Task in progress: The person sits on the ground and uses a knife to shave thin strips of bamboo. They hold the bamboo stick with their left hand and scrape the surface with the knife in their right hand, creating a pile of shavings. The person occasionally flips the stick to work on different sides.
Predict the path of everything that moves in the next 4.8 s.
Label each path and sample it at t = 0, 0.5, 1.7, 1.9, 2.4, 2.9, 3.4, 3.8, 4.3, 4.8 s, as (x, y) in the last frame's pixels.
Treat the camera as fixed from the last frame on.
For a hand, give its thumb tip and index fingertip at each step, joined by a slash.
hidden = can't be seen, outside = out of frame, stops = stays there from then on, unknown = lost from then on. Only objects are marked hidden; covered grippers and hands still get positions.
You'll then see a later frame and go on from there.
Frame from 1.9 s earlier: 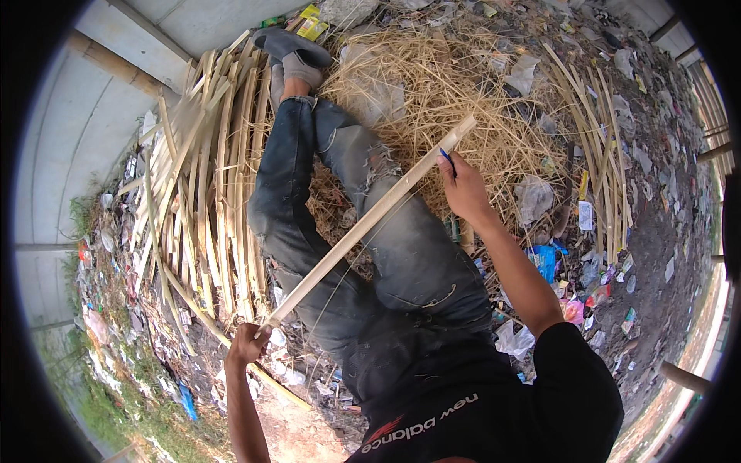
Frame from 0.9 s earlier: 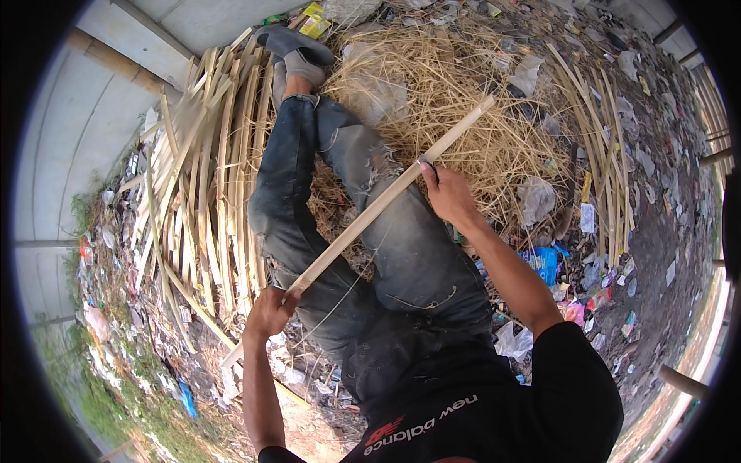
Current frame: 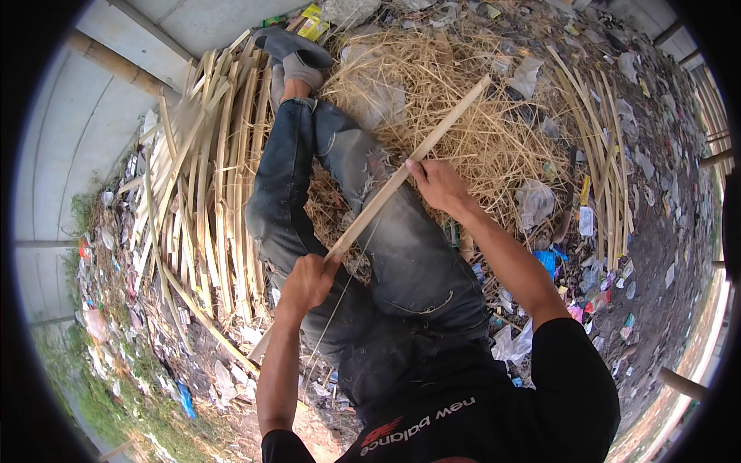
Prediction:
long flat bamboo strip: (368, 214) (369, 216) (387, 204) (385, 205) (385, 205) (388, 175) (202, 173) (287, 251) (341, 233) (369, 223)
blue-handled utility knife: (415, 166) (409, 168) (406, 200) (404, 198) (408, 190) (443, 174) (401, 188) (425, 172) (420, 142) (399, 211)
left hand: (328, 270)/(332, 256) (341, 264)/(335, 262) (382, 224)/(365, 235) (383, 221)/(367, 233) (386, 219)/(368, 230) (370, 203)/(365, 232) (290, 177)/(315, 151) (325, 256)/(304, 240) (349, 243)/(336, 222) (375, 222)/(368, 220)
right hand: (413, 155)/(425, 175) (408, 159)/(420, 180) (393, 187)/(418, 213) (389, 195)/(417, 211) (393, 191)/(417, 209) (426, 165)/(429, 180) (359, 212)/(374, 175) (404, 184)/(420, 181) (412, 157)/(413, 159) (391, 214)/(407, 211)

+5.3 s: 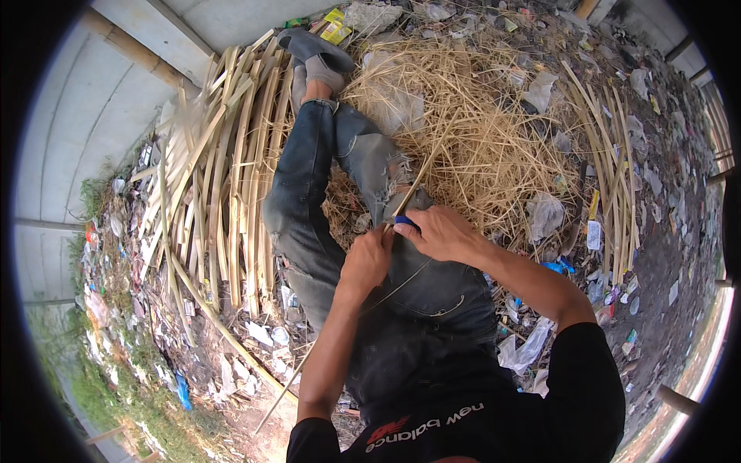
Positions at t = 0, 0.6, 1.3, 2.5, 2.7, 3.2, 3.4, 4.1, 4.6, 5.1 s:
long flat bamboo strip: (384, 231) (377, 244) (357, 268) (367, 261) (380, 249) (394, 231) (392, 234) (394, 237) (389, 244) (395, 239)
blue-handled utility knife: (404, 222) (446, 167) (489, 148) (451, 184) (420, 204) (416, 221) (462, 169) (430, 220) (443, 204) (427, 217)
left hand: (391, 231)/(385, 235) (382, 247)/(376, 244) (358, 274)/(354, 262) (370, 267)/(362, 247) (384, 255)/(373, 237) (401, 227)/(390, 234) (398, 230)/(388, 229) (396, 235)/(388, 222) (392, 238)/(358, 233) (403, 246)/(390, 235)
right hand: (405, 216)/(423, 218) (434, 171)/(450, 181) (482, 149)/(483, 151) (445, 184)/(453, 203) (417, 203)/(428, 214) (415, 219)/(423, 229) (461, 173)/(459, 192) (421, 221)/(438, 218) (436, 211)/(447, 200) (423, 218)/(437, 218)

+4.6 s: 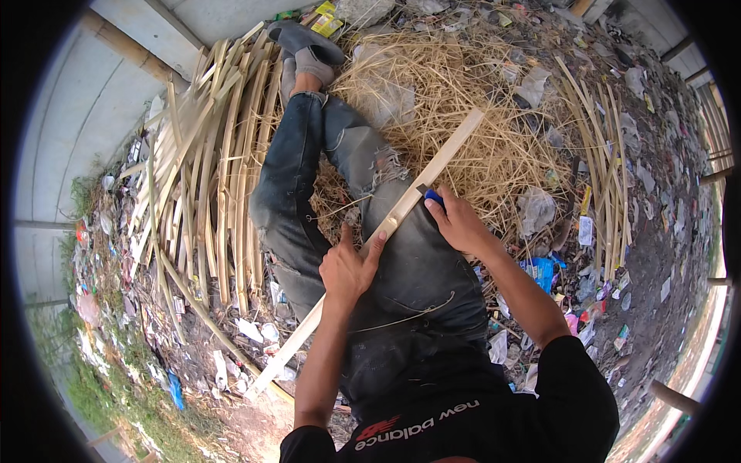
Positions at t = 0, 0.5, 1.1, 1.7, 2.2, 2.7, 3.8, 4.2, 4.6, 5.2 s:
long flat bamboo strip: (377, 238) (384, 234) (374, 251) (358, 264) (359, 261) (357, 257) (372, 246) (381, 236) (387, 230) (389, 231)
blue-handled utility knife: (433, 198) (416, 212) (456, 168) (443, 181) (476, 159) (432, 185) (449, 175) (417, 204) (417, 206) (428, 213)
left hand: (380, 233)/(346, 228) (392, 241)/(378, 229) (381, 259)/(370, 246) (360, 277)/(349, 261) (359, 269)/(352, 262) (359, 261)/(355, 259) (377, 243)/(369, 253) (384, 233)/(372, 256) (393, 227)/(378, 248) (397, 226)/(386, 249)
right hand: (426, 205)/(437, 194) (413, 213)/(427, 212) (446, 176)/(452, 180) (449, 175)/(457, 183) (479, 159)/(473, 168) (436, 179)/(444, 194) (445, 170)/(451, 190) (412, 204)/(424, 216) (407, 207)/(423, 221) (410, 210)/(433, 222)

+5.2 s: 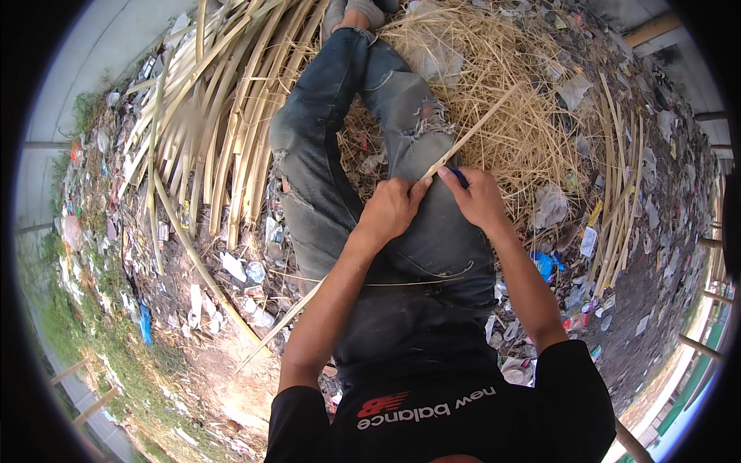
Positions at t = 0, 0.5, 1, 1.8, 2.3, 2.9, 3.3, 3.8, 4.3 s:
long flat bamboo strip: (417, 185) (421, 181) (420, 183) (418, 181) (411, 177) (412, 185) (397, 195) (376, 206) (371, 207)
blue-handled utility knife: (459, 177) (467, 168) (453, 170) (472, 148) (458, 169) (446, 167) (444, 173) (463, 154) (538, 122)
left hand: (428, 181)/(407, 203) (426, 181)/(415, 191) (429, 185)/(411, 196) (423, 174)/(399, 201) (418, 170)/(397, 200) (415, 182)/(392, 208) (398, 194)/(376, 215) (374, 208)/(357, 222) (371, 216)/(360, 205)
right hand: (444, 169)/(460, 188) (451, 163)/(465, 182) (436, 167)/(455, 192) (471, 150)/(468, 165) (448, 169)/(457, 173) (447, 162)/(457, 172) (450, 161)/(459, 168) (463, 147)/(469, 152) (535, 119)/(527, 130)

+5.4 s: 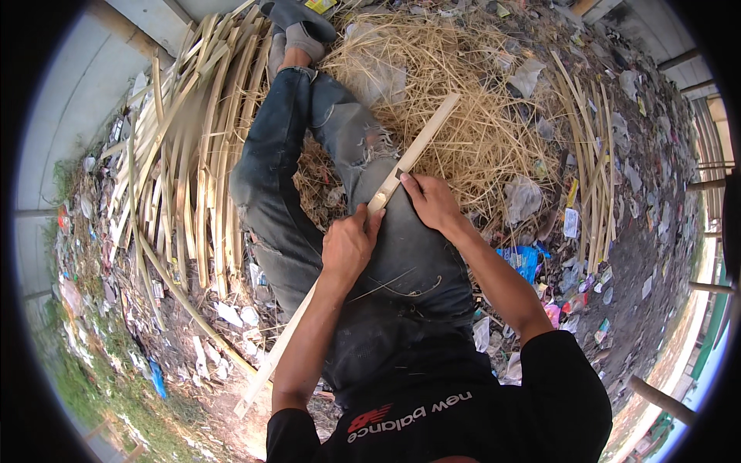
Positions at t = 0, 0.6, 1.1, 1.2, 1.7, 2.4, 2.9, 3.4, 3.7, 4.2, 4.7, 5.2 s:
long flat bamboo strip: (370, 212) (376, 206) (372, 203) (370, 207) (371, 209) (329, 250) (369, 215) (367, 217) (368, 216) (353, 231) (325, 247) (330, 235)
blue-handled utility knife: (404, 176) (413, 194) (447, 184) (456, 167) (414, 176) (489, 141) (415, 174) (408, 186) (405, 197) (431, 161) (495, 133) (460, 143)
left hand: (380, 212)/(364, 211) (386, 206)/(373, 213) (382, 203)/(367, 212) (383, 208)/(364, 210) (384, 211)/(364, 210) (337, 253)/(321, 254) (375, 217)/(364, 212) (370, 219)/(361, 219) (372, 220)/(362, 222) (367, 225)/(357, 228) (326, 253)/(317, 252) (333, 245)/(316, 250)
right hand: (401, 177)/(407, 188) (400, 179)/(414, 203) (448, 153)/(444, 183) (460, 144)/(446, 167) (413, 179)/(418, 174) (484, 140)/(490, 164) (413, 172)/(433, 190) (402, 195)/(424, 207) (404, 192)/(424, 207) (421, 165)/(438, 184) (492, 130)/(489, 159) (438, 128)/(441, 146)

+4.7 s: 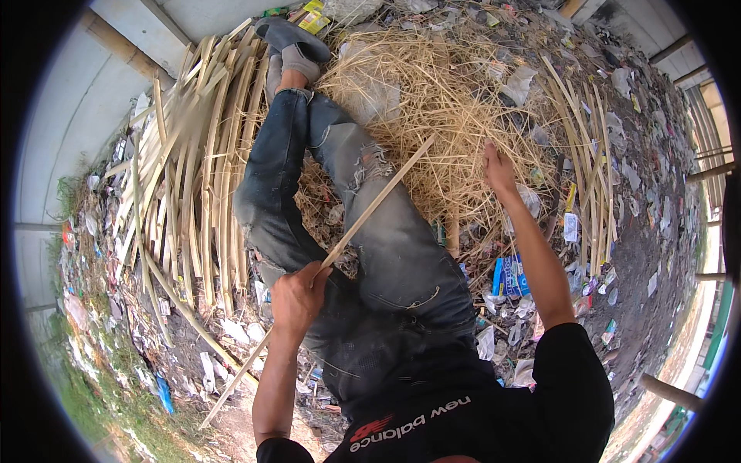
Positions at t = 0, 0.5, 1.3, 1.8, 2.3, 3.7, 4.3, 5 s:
long flat bamboo strip: (326, 264) (331, 252) (328, 250) (320, 258) (322, 255) (340, 243) (350, 247) (322, 265)
blue-handled utility knife: (489, 144) (454, 156) (415, 175) (460, 139) (418, 172) (414, 159) (405, 194) (479, 129)
left hand: (327, 269)/(319, 269) (334, 261)/(318, 267) (328, 259)/(315, 259) (319, 265)/(307, 267) (321, 259)/(312, 263) (347, 245)/(346, 226) (356, 251)/(361, 245) (323, 272)/(331, 259)
right hand: (486, 141)/(485, 169) (432, 143)/(436, 160) (403, 183)/(418, 196) (458, 137)/(457, 158) (404, 181)/(420, 200) (398, 158)/(406, 178) (397, 203)/(416, 210) (478, 128)/(474, 142)

